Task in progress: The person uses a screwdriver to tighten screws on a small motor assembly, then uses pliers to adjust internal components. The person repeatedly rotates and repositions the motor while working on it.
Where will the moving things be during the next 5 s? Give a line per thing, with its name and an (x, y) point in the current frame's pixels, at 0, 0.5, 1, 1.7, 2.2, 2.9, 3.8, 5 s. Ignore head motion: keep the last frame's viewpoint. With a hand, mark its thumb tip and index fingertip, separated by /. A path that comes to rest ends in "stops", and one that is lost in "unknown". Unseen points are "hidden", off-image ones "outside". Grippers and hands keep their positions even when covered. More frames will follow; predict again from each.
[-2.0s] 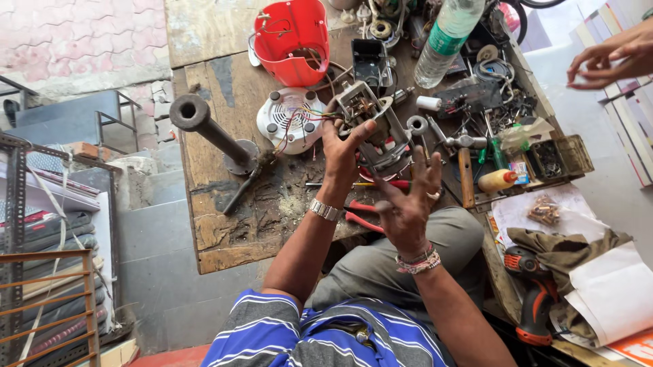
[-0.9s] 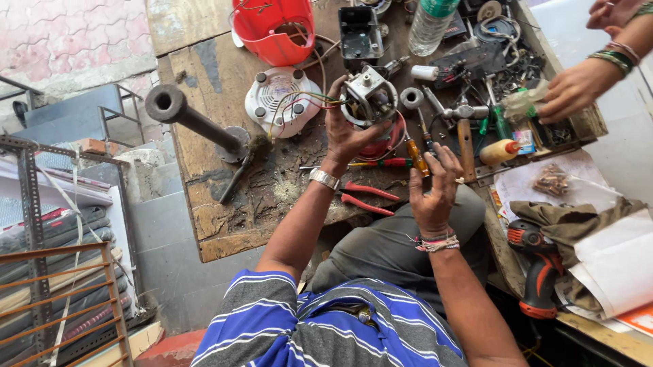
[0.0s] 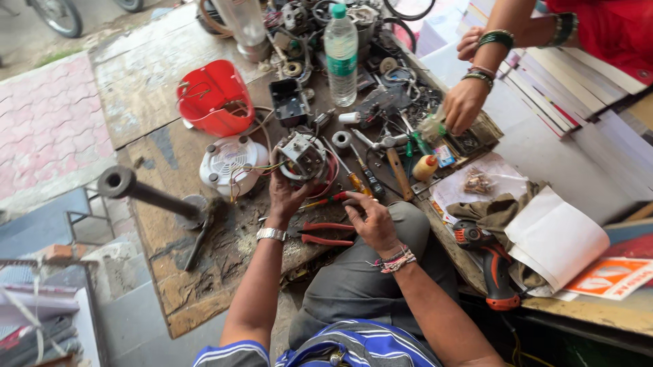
right hand: (347, 208)/(348, 192) (348, 206)/(348, 193) (375, 186)/(377, 171) (360, 193)/(362, 180) (364, 194)/(365, 181) (366, 192)/(367, 180) (368, 194)/(369, 181) (464, 123)/(511, 84)

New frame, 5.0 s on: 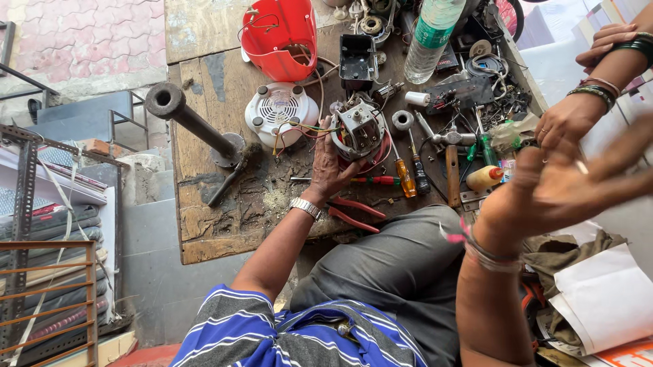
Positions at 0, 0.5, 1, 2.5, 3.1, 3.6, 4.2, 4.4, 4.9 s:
left hand: (366, 160)/(333, 115) (362, 161)/(335, 116) (359, 161)/(334, 113) (359, 154)/(338, 100) (367, 187)/(371, 175) (377, 180)/(375, 179) (368, 184)/(363, 181) (370, 182)/(368, 173) (383, 185)/(385, 180)

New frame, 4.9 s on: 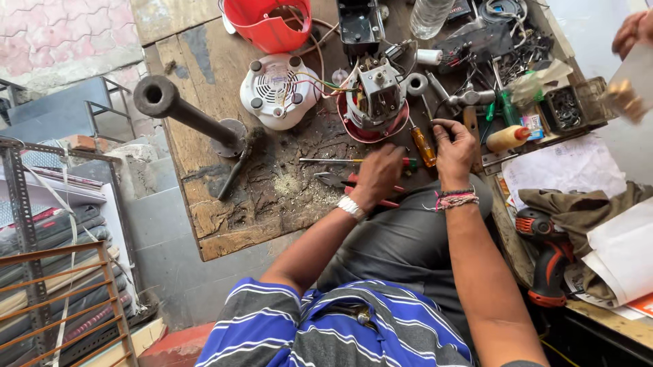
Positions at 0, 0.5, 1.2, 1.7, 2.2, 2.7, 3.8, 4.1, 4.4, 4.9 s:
black-handled screwdriver: (432, 121) (432, 121) (432, 121) (432, 121) (432, 121) (432, 121) (432, 121) (432, 121) (435, 128) (445, 124)
red-handled pliers: (355, 188) (355, 188) (355, 188) (355, 188) (355, 188) (355, 188) (355, 188) (374, 194) (372, 191) (364, 174)
left hand: (401, 157)/(402, 152) (417, 141)/(415, 143) (340, 113)/(343, 113) (339, 72)/(343, 74) (353, 70)/(354, 73) (353, 67)/(350, 72) (365, 188)/(362, 167) (371, 206)/(377, 190) (366, 196)/(368, 191) (384, 160)/(386, 147)
right hand: (432, 117)/(432, 113) (427, 116)/(432, 111) (409, 107)/(406, 95) (431, 114)/(447, 85) (428, 129)/(438, 107) (419, 131)/(425, 110) (431, 137)/(453, 109) (434, 139)/(451, 117) (427, 148)/(438, 127) (446, 136)/(463, 115)

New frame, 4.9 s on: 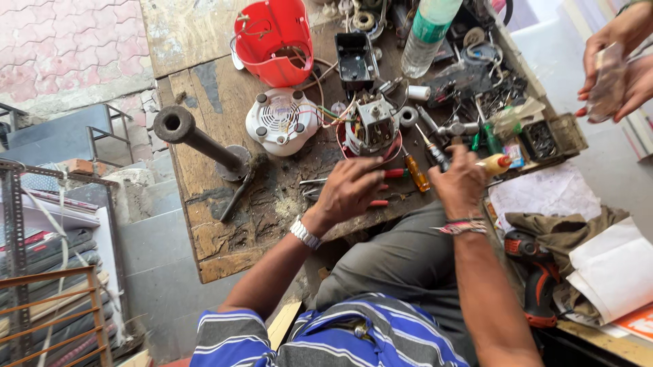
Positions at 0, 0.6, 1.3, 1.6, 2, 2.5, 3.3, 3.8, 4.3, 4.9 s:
black-handled screwdriver: (435, 152) (430, 67) (430, 75) (427, 72) (423, 72) (425, 75) (426, 70) (428, 72) (416, 84) (429, 75)
left hand: (380, 184)/(382, 172) (412, 124)/(417, 111) (408, 126)/(411, 117) (408, 126)/(413, 118) (408, 126)/(410, 116) (406, 127)/(409, 118) (406, 126)/(409, 116) (407, 125)/(409, 114) (404, 128)/(407, 115) (409, 124)/(407, 111)
right hand: (436, 163)/(451, 145) (433, 68)/(436, 30) (412, 86)/(431, 38) (409, 91)/(419, 39) (402, 92)/(413, 35) (404, 91)/(419, 32) (402, 88)/(420, 26) (401, 89)/(418, 37) (395, 97)/(406, 52) (422, 88)/(419, 49)

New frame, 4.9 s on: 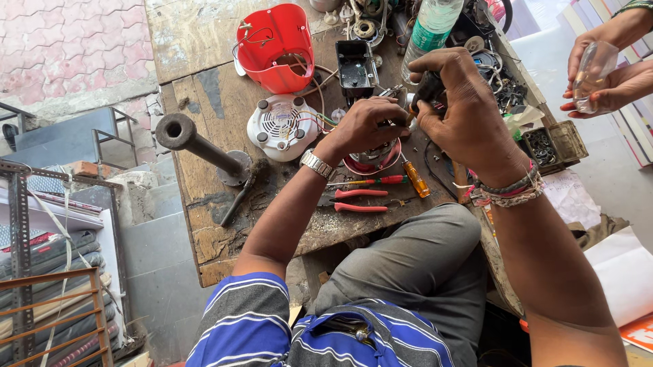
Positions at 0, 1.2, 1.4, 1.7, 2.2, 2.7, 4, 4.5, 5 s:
right hand: (419, 101)/(415, 64) (401, 100)/(414, 49) (401, 103)/(414, 54) (398, 104)/(414, 54) (396, 102)/(413, 50) (402, 104)/(412, 59) (403, 107)/(413, 57) (397, 104)/(408, 55) (402, 103)/(413, 54)

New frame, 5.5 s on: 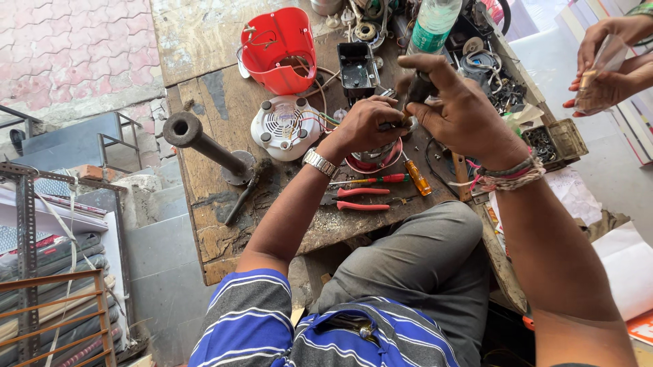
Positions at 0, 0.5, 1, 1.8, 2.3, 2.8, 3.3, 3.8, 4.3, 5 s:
right hand: (399, 110)/(404, 66) (390, 106)/(394, 59) (404, 105)/(401, 58) (411, 68)/(396, 73) (441, 57)/(422, 69) (407, 78)/(397, 91) (418, 53)/(404, 77) (411, 57)/(409, 69) (424, 84)/(413, 95) (431, 83)/(419, 100)

